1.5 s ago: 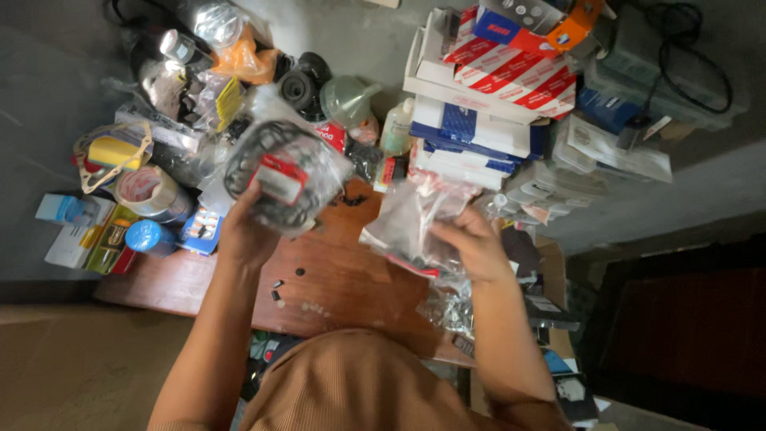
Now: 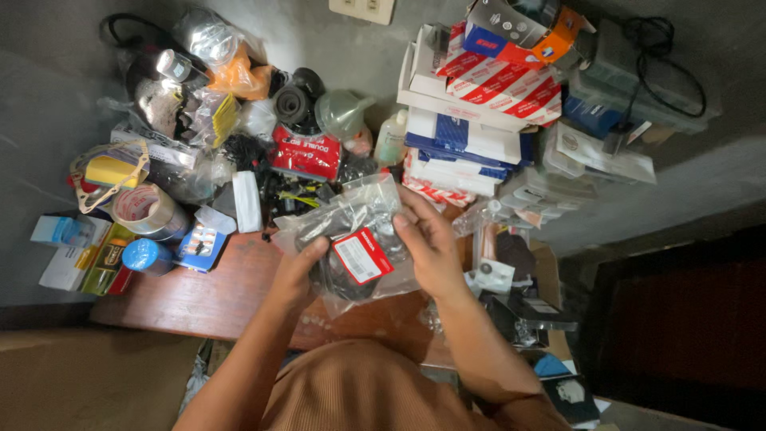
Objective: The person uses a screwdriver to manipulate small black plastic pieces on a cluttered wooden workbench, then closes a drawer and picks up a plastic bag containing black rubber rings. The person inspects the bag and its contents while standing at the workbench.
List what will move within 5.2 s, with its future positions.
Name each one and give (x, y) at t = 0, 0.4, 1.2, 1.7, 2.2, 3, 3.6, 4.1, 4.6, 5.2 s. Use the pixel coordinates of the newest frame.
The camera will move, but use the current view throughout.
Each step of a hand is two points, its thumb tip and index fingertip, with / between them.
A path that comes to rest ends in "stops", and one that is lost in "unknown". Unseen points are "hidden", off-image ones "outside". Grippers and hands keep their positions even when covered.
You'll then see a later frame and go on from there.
red-labelled bag of black rubber rings: (351, 245) (342, 238) (353, 232) (345, 229) (355, 231) (349, 232) (353, 234) (362, 226) (368, 217) (358, 218)
left hand: (322, 241)/(333, 218) (306, 232)/(324, 217) (348, 253)/(341, 209) (346, 253)/(342, 208) (350, 260)/(347, 205) (334, 231)/(334, 198) (306, 209)/(331, 200) (317, 221)/(337, 198) (346, 237)/(347, 206) (343, 240)/(342, 207)
right hand: (396, 220)/(392, 188) (394, 220)/(386, 210) (417, 211)/(414, 207) (396, 229)/(388, 223) (393, 242)/(379, 231) (389, 235)/(392, 226) (388, 237)/(386, 224) (387, 230)/(388, 214) (398, 223)/(397, 206) (387, 232)/(386, 213)

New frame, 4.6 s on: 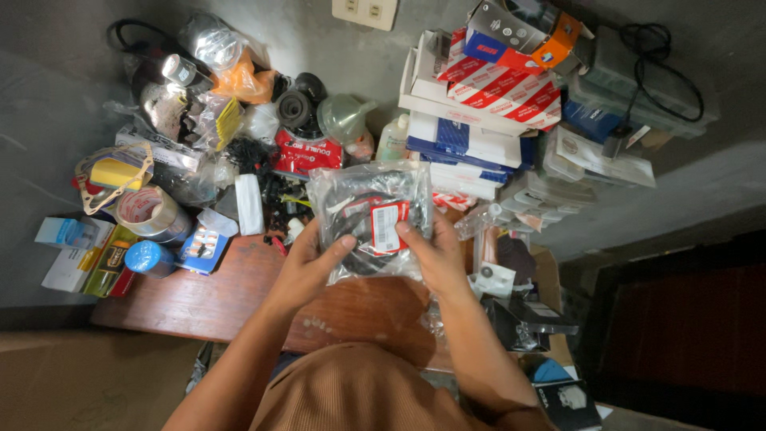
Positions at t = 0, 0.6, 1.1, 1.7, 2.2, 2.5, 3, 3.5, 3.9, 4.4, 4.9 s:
red-labelled bag of black rubber rings: (371, 220) (361, 221) (357, 228) (344, 222) (345, 226) (352, 227) (374, 211) (366, 212) (375, 215) (367, 224) (362, 221)
left hand: (350, 240)/(350, 209) (346, 242)/(345, 210) (352, 249)/(352, 205) (342, 236)/(332, 196) (305, 214)/(321, 201) (320, 216)/(335, 204) (362, 257)/(354, 199) (341, 247)/(340, 195) (318, 221)/(334, 192) (321, 210)/(336, 201) (348, 231)/(351, 203)
right hand: (401, 226)/(400, 209) (390, 234)/(389, 216) (391, 243)/(380, 226) (400, 222)/(400, 213) (400, 220)/(394, 215) (376, 241)/(380, 216) (402, 218)/(404, 197) (394, 226)/(395, 204) (405, 218)/(402, 199) (400, 224)/(389, 213) (391, 230)/(387, 210)

